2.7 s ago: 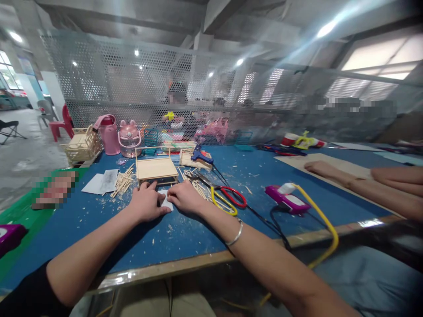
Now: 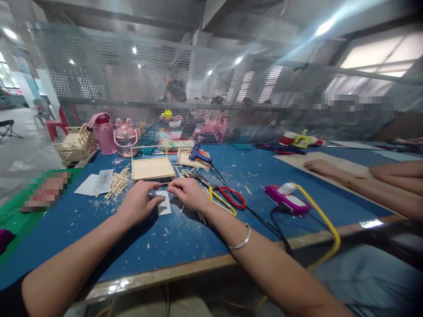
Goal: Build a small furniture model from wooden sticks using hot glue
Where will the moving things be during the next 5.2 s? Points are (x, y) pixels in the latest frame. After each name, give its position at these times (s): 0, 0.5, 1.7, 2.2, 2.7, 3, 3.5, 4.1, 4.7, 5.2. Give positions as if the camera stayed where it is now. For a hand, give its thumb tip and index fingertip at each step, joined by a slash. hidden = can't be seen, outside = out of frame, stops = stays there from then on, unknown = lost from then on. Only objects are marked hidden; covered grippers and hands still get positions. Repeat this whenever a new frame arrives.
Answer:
left hand: (162, 197)/(163, 185) (164, 213)/(165, 180) stops
right hand: (168, 190)/(167, 194) (167, 202)/(169, 206) (166, 200)/(167, 202) (168, 199)/(169, 202) (168, 201)/(169, 202) (168, 199)/(169, 200) (167, 204)/(168, 204) (168, 198)/(169, 199) (167, 202)/(169, 203) (168, 202)/(168, 202)

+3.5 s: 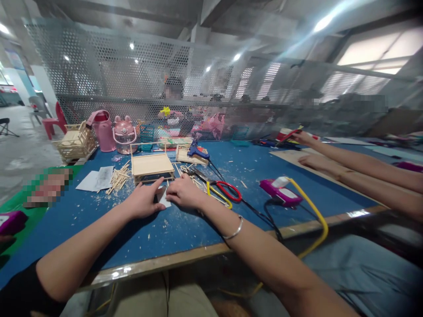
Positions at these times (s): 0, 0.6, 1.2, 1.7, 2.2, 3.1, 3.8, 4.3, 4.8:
small white sandpaper piece: (165, 200) (165, 199) (164, 201) (164, 200) (164, 200) (164, 199) (163, 198) (162, 190) (163, 177)
left hand: (164, 207)/(165, 178) (164, 207)/(165, 178) (163, 206)/(164, 178) (164, 207)/(164, 179) (163, 206)/(163, 178) (165, 203)/(161, 207) (159, 192)/(162, 189) (155, 185)/(155, 178) (162, 185)/(155, 186)
right hand: (166, 198)/(167, 199) (167, 193)/(168, 194) (166, 197)/(168, 198) (167, 196)/(167, 197) (166, 198)/(168, 200) (165, 198)/(167, 200) (173, 181)/(172, 184) (178, 173)/(177, 177) (175, 180)/(174, 184)

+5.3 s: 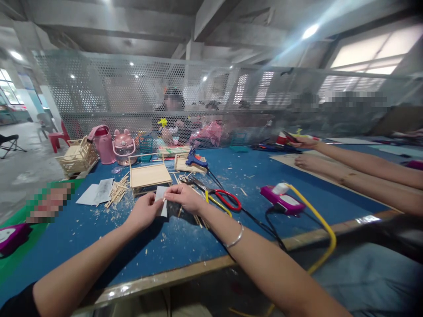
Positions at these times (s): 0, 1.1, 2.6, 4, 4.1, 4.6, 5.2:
small white sandpaper piece: (161, 199) (165, 211) (165, 214) (164, 216) (163, 215) (162, 214) (154, 209)
left hand: (164, 201)/(161, 206) (159, 202)/(148, 211) (165, 215)/(164, 200) (161, 214)/(161, 186) (162, 214)/(161, 186) (162, 213)/(164, 190) (137, 191)/(134, 178)
right hand: (165, 195)/(166, 198) (170, 197)/(169, 200) (162, 201)/(164, 210) (164, 211)/(165, 212) (164, 211)/(165, 212) (163, 208)/(164, 212) (164, 198)/(165, 202)

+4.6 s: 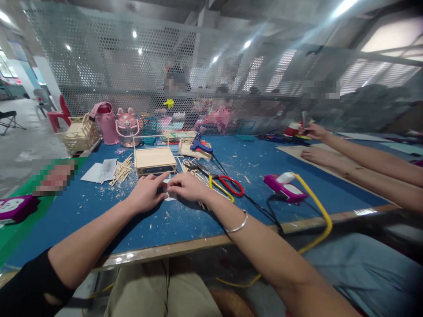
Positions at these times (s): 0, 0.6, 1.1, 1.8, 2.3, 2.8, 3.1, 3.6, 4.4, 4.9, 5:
small white sandpaper piece: (169, 194) (163, 188) stops
left hand: (167, 194)/(169, 172) (143, 172)/(139, 160) (153, 177)/(150, 164) (149, 173)/(151, 173) (147, 170)/(148, 173) (145, 168)/(145, 171) stops
right hand: (169, 189)/(169, 194) (170, 179)/(170, 184) (150, 166)/(150, 171) (148, 170)/(149, 174) (171, 155)/(162, 155) (170, 192)/(169, 186) (172, 181)/(170, 176) (173, 178)/(174, 179) (174, 187)/(174, 190) (173, 181)/(168, 185) (175, 181)/(172, 186)

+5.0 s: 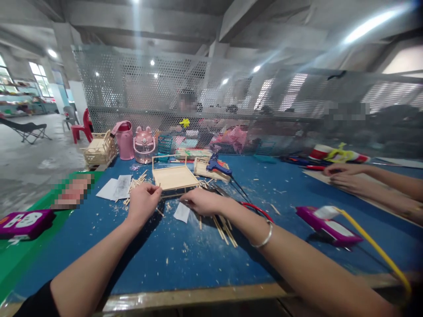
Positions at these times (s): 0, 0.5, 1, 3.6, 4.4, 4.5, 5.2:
left hand: (159, 188)/(160, 191) (157, 188)/(158, 190) (155, 189)/(157, 191) (144, 178)/(144, 184) (141, 179)/(135, 184) (133, 174)/(133, 180) (146, 175)/(142, 177)
right hand: (191, 206)/(188, 211) (189, 204)/(184, 206) (187, 207)/(183, 205) (209, 194)/(209, 197) (196, 184)/(197, 192) (194, 188)/(195, 196) (183, 196)/(183, 203)

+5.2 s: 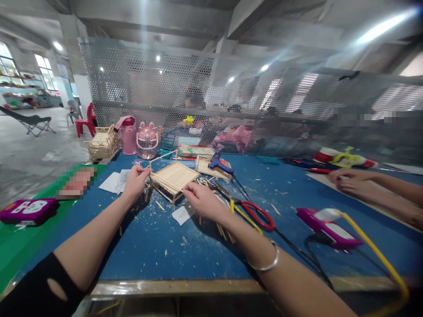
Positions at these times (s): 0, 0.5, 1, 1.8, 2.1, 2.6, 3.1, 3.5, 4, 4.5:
long thin wooden stick: (168, 186) (168, 184) (178, 172) (204, 206) (207, 204) (188, 179) (181, 176) (173, 169) (168, 175) (170, 173)
left hand: (148, 170)/(144, 171) (150, 170)/(142, 171) (143, 166)/(134, 169) (163, 178)/(151, 179) (160, 180)/(164, 185) (169, 186)/(168, 183) (175, 192)/(173, 181) (174, 193)/(170, 187) (172, 194)/(168, 193) (169, 198)/(165, 198)
right hand: (184, 191)/(184, 198) (184, 190)/(183, 197) (190, 180)/(189, 186) (193, 195)/(187, 198) (193, 186)/(196, 190) (187, 188)/(190, 189) (176, 193)/(173, 194) (172, 185)/(172, 189) (171, 190)/(172, 194) (172, 189)/(171, 192)

